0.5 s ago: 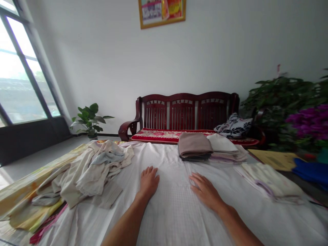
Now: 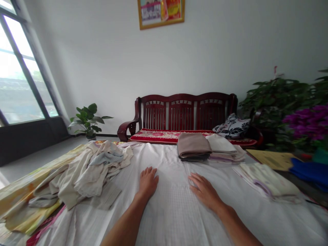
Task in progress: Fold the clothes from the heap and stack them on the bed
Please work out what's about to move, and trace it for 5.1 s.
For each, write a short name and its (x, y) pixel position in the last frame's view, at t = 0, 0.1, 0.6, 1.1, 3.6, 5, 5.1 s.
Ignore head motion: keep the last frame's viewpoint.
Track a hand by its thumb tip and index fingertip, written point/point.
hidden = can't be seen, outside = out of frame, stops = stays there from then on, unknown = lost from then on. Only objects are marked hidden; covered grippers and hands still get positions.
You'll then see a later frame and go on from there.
cream and pale blue ruffled top: (101, 165) (101, 165) (101, 165) (112, 165) (166, 196) stops
left hand: (156, 176)/(156, 169) (155, 176)/(156, 169) (129, 152)/(126, 143) (128, 142)/(127, 141) (147, 147)/(143, 150) (152, 185)/(153, 174) (147, 181)/(149, 173)
right hand: (192, 186)/(188, 178) (192, 186)/(188, 178) (192, 186)/(188, 178) (192, 186)/(187, 178) (199, 153)/(204, 158) (183, 185)/(181, 175) (184, 184)/(182, 175)

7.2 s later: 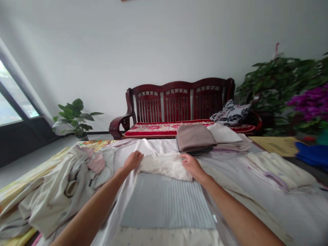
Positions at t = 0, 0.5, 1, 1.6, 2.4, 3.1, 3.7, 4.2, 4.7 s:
cream and pale blue ruffled top: (167, 202) (167, 202) (168, 202) (174, 203) (173, 206) (168, 210) stops
left hand: (141, 156)/(141, 158) (140, 159)/(140, 160) (157, 167)/(156, 158) (189, 181)/(188, 167) (174, 195)/(170, 170) (149, 156)/(148, 159) (156, 167)/(158, 159) (146, 174)/(144, 164) (127, 193)/(138, 186)

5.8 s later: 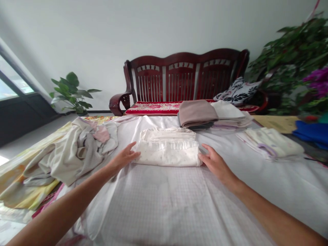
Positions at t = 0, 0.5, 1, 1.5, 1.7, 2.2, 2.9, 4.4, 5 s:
cream and pale blue ruffled top: (167, 148) (167, 148) (167, 160) (166, 149) (167, 143) (167, 141) (166, 143) (181, 140) (187, 139)
left hand: (141, 153)/(138, 143) (133, 155)/(135, 148) (132, 175)/(136, 168) (134, 147)/(135, 148) (139, 132)/(140, 133) (142, 132)/(142, 131) (155, 142)/(156, 135) (181, 129)/(177, 126) (182, 136)/(182, 130)
right hand: (200, 155)/(199, 145) (202, 161)/(198, 143) (206, 173)/(199, 155) (198, 164)/(192, 150) (195, 143)/(190, 138) (193, 132)/(190, 130) (177, 141)/(177, 134) (185, 130)/(178, 130) (189, 135)/(187, 129)

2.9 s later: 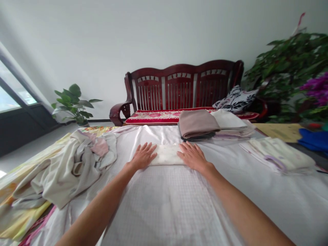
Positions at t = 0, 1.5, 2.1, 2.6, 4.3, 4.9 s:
cream and pale blue ruffled top: (167, 155) (182, 154) (188, 152) (185, 153) (305, 147) (301, 149)
left hand: (155, 154)/(156, 145) (182, 141)/(178, 138) (184, 147)/(183, 141) (177, 145)/(172, 143) (177, 165)/(178, 160) (176, 166)/(179, 164)
right hand: (179, 153)/(178, 145) (186, 141)/(179, 141) (191, 146)/(189, 140) (195, 151)/(194, 145) (293, 138)/(289, 142) (278, 138)/(274, 131)

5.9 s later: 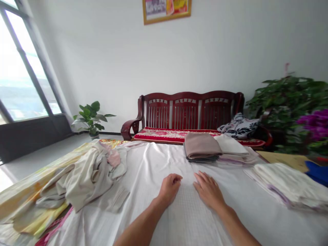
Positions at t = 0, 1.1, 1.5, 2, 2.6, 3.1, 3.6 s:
cream patterned shirt with purple collar: (82, 178) (145, 165) (169, 161) (170, 175) (172, 175) (179, 198) (188, 189)
right hand: (196, 182)/(195, 174) (197, 181)/(195, 175) (200, 181)/(196, 174) (201, 178)/(195, 177) (209, 177)/(205, 174) (206, 192)/(211, 197) (214, 169)/(212, 172)

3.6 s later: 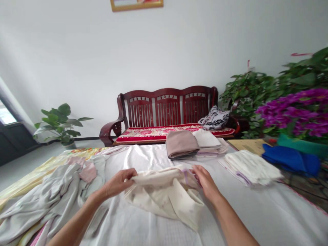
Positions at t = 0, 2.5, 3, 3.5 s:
cream patterned shirt with purple collar: (167, 195) (160, 204) (161, 205) (162, 204)
left hand: (135, 179)/(135, 180) (126, 173)/(125, 175) (128, 168)/(132, 167) (148, 180)/(147, 170)
right hand: (191, 167)/(191, 169) (201, 169)/(198, 161) (205, 163)/(201, 162) (195, 170)/(194, 163)

